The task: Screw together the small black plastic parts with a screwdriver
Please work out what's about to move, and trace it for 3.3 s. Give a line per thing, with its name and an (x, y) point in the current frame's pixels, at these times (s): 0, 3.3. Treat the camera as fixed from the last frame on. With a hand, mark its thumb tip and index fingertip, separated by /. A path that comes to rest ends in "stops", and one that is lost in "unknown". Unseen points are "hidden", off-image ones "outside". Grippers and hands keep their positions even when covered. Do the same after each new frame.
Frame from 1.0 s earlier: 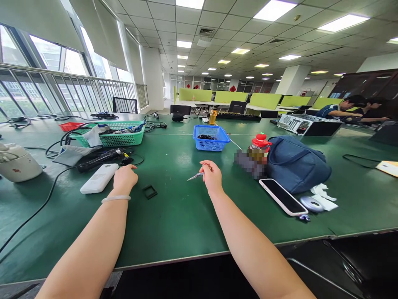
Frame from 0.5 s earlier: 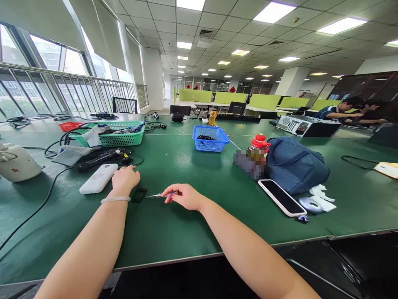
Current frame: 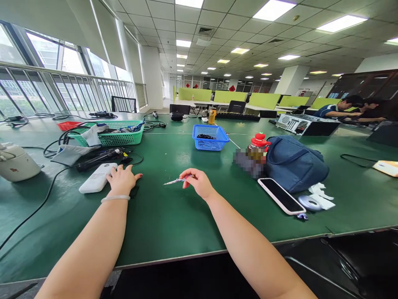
left hand: (141, 172)/(131, 166) (121, 169)/(117, 168)

